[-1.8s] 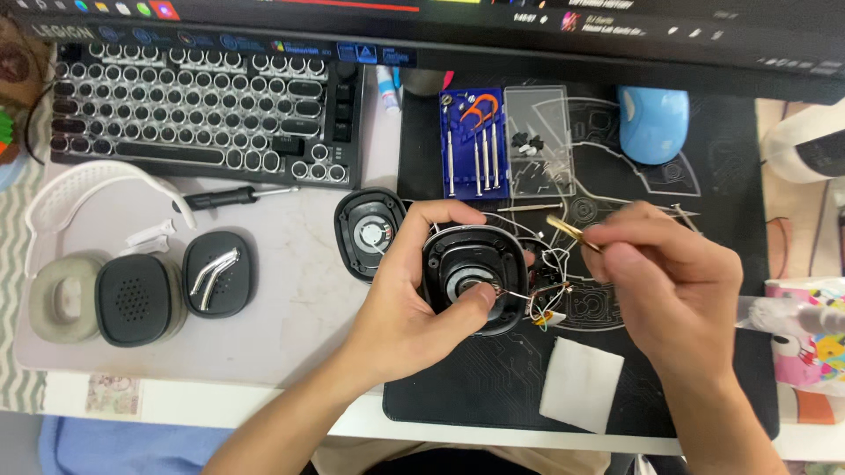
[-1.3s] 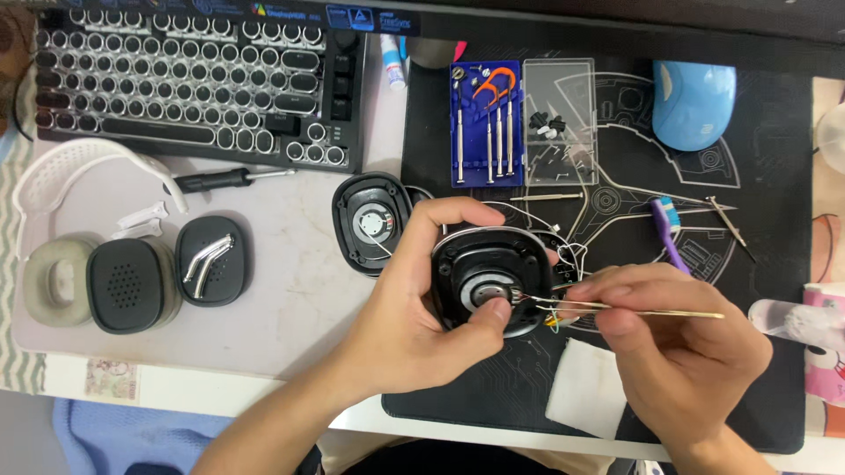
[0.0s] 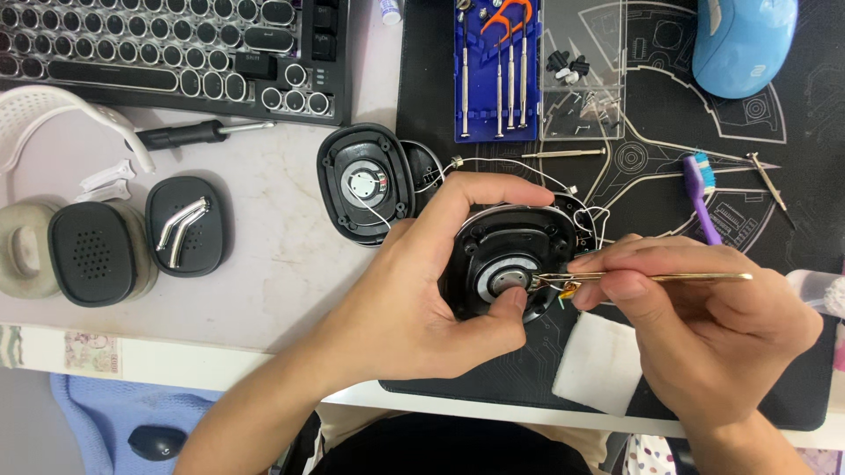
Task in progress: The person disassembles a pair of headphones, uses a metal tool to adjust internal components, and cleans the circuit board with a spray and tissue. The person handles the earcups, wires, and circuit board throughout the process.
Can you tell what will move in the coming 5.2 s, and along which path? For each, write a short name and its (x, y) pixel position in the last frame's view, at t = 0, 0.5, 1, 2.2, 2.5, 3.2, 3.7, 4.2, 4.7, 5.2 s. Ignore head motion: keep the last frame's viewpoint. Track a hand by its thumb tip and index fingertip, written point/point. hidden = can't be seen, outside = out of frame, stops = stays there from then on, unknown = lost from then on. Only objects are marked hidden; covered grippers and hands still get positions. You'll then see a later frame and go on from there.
black speaker plate with driver: (511, 265) (507, 270) (492, 262) (497, 272) (500, 275) (495, 278) (488, 276) (491, 278) (490, 282) (493, 271)
gold metal tweezers: (640, 277) (634, 291) (648, 338) (566, 331) (568, 332) (559, 337) (555, 335) (556, 337) (563, 344) (554, 327)
left hand: (509, 297)/(541, 195) (517, 292)/(541, 213) (518, 283)/(511, 206) (524, 298)/(508, 218) (522, 304)/(512, 214) (518, 297)/(506, 220) (513, 296)/(498, 221) (516, 301)/(498, 225) (518, 306)/(501, 230) (516, 291)/(503, 222)
right hand: (616, 269)/(623, 271) (591, 285)/(606, 278) (635, 344)/(653, 317) (562, 360)/(587, 342) (565, 366)/(583, 346) (551, 366)/(577, 357) (550, 370)/(570, 358) (555, 371)/(570, 356) (559, 386)/(576, 361) (555, 358)/(569, 351)

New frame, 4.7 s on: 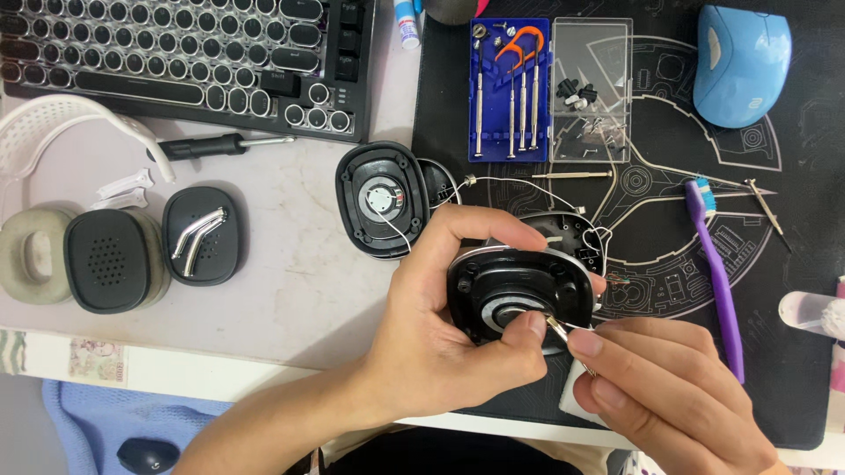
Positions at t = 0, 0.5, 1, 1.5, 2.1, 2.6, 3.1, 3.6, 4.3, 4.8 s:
black speaker plate with driver: (519, 297) (518, 286) (527, 282) (527, 278) (531, 274) (527, 273) (531, 276) stops
gold metal tweezers: (581, 359) (573, 342) (573, 333) (568, 329) (591, 321) (632, 341) (596, 329) (612, 349) (588, 351) (575, 326)
left hand: (546, 320)/(531, 248) (541, 306)/(532, 240) (558, 308)/(536, 235) (550, 305)/(534, 234) (558, 298)/(535, 208) (550, 303)/(530, 203) (566, 307)/(537, 215) (562, 295)/(537, 241) (556, 294)/(540, 267) (556, 296)/(537, 260)
right hand: (576, 400)/(596, 376) (573, 372)/(590, 365) (575, 360)/(586, 358) (571, 358)/(579, 353) (588, 335)/(612, 335) (622, 337)/(639, 334) (595, 342)/(621, 338) (596, 341)/(615, 330) (570, 342)/(595, 336) (568, 335)/(591, 336)

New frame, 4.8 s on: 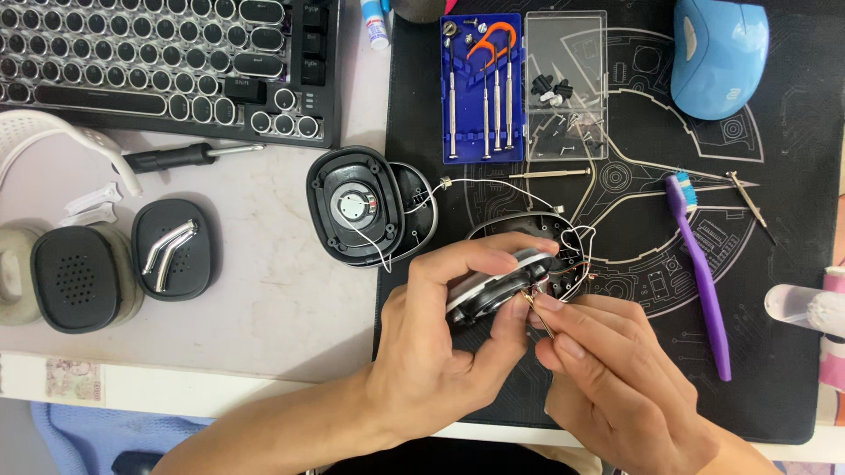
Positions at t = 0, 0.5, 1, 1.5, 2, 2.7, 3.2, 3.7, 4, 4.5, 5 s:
black speaker plate with driver: (499, 286) (493, 290) (488, 291) (469, 290) (422, 340) (480, 361) (466, 356) stops
black speaker plate with driver: (354, 206) (354, 206) (354, 206) (354, 206) (354, 206) (354, 206) (354, 206) (361, 201) (360, 207) (352, 243) (344, 246)
gold metal tweezers: (549, 331) (575, 349) (581, 351) (721, 195) (645, 190) (673, 199) (656, 183) (610, 210) (593, 223) (462, 269) (357, 260)
left hand: (523, 303)/(502, 267) (525, 311)/(485, 255) (516, 305)/(479, 258) (490, 320)/(500, 245) (450, 353)/(429, 304) (500, 375)/(482, 310) (403, 355)/(397, 330) (386, 275)/(322, 125) (388, 279)/(329, 130) (390, 289)/(286, 205) (367, 281)/(290, 227)
right hand: (544, 340)/(564, 342) (576, 371)/(591, 355) (582, 381)/(602, 361) (698, 178)/(714, 185) (629, 203)/(641, 174) (654, 202)/(661, 183) (652, 191)/(649, 183) (620, 213)/(609, 192) (599, 229)/(602, 207) (460, 266)/(461, 247) (382, 260)/(386, 266)

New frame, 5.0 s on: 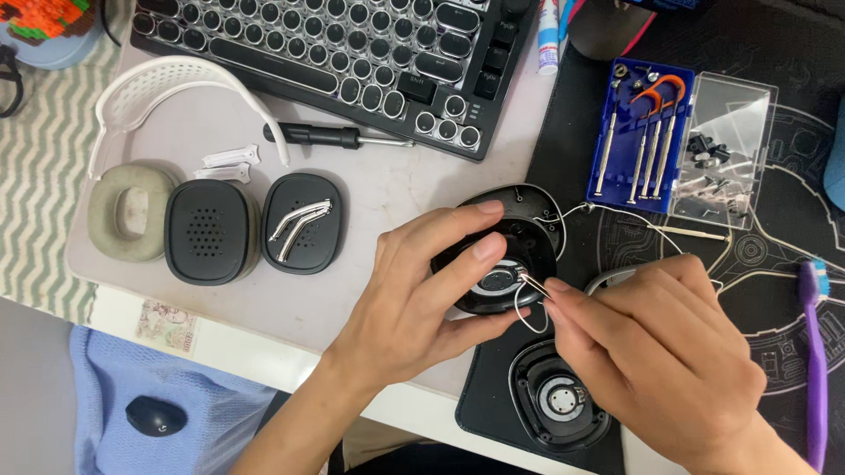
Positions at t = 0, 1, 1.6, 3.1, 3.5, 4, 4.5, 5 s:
black speaker plate with driver: (499, 265) (489, 265) (487, 254) (485, 223) stops
gold metal tweezers: (541, 289) (570, 295) (682, 321) (790, 337) (823, 397) stops
left hand: (519, 305)/(495, 245) (533, 318)/(446, 209) (527, 311)/(453, 197) (532, 310)/(490, 163) (515, 321)/(473, 166) outside/(543, 369) outside/(578, 408) (560, 467)/(579, 416)
right hand: (550, 291)/(556, 298) (575, 296)/(583, 296) (645, 307)/(665, 288) (794, 338)/(805, 341) (756, 433)/(770, 441) outside (630, 469)/(622, 467) (632, 458)/(628, 458)

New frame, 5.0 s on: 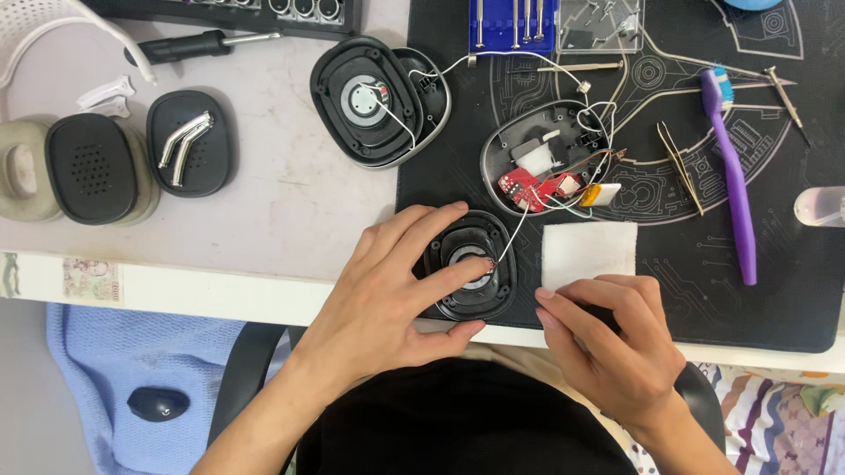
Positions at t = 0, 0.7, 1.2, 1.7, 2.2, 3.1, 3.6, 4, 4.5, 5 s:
left hand: (482, 321)/(487, 265) (474, 315)/(483, 259) (534, 241)/(527, 126) (540, 215)/(532, 70) (539, 216)/(527, 70) (539, 219)/(509, 62) (539, 220)/(512, 57) (537, 224)/(514, 60) (537, 217)/(512, 59) (547, 225)/(528, 69)
right hand: (549, 297)/(543, 297) (609, 265)/(617, 268) (563, 138)/(552, 121) (591, 135)/(579, 142) (582, 100)/(575, 115) (552, 148)/(561, 138) (552, 129)/(572, 126) (575, 123)/(581, 128) (569, 131)/(557, 135) (584, 106)/(590, 97)

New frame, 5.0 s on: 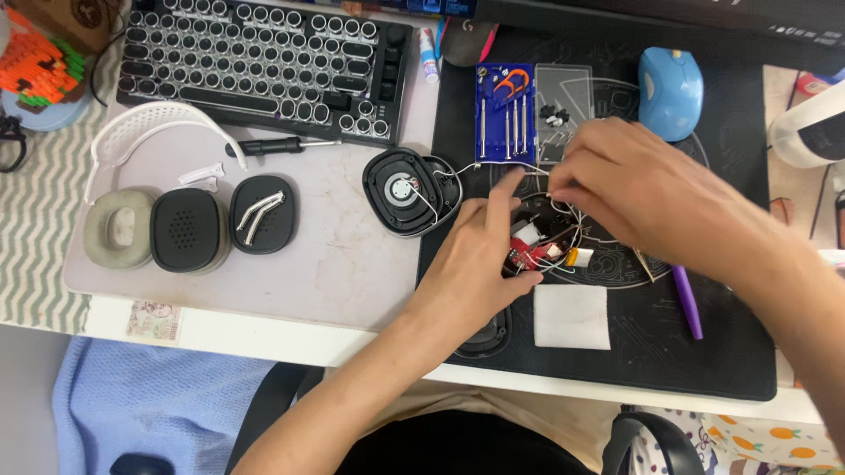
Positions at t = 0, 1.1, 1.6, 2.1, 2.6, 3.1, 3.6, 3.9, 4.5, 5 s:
tiny white wire piece: hidden (495, 352) (507, 357) (515, 368) (499, 310) (485, 301) (485, 302) (486, 301) hidden hidden
left hand: (538, 281)/(521, 174) (482, 352)/(492, 346) (501, 379)/(502, 348) (467, 346)/(468, 330) (490, 365)/(479, 290) (488, 362)/(477, 296) (486, 361)/(477, 296) (486, 361)/(478, 294) (485, 361)/(480, 298) (484, 361)/(485, 302)
right hand: (559, 198)/(562, 193) (492, 354)/(503, 348) (517, 353)/(514, 356) (527, 366)/(530, 366) (516, 313)/(512, 310) (506, 304)/(498, 310) (501, 311)/(500, 313) (502, 309)/(496, 306) (514, 310)/(494, 305) (502, 328)/(497, 306)

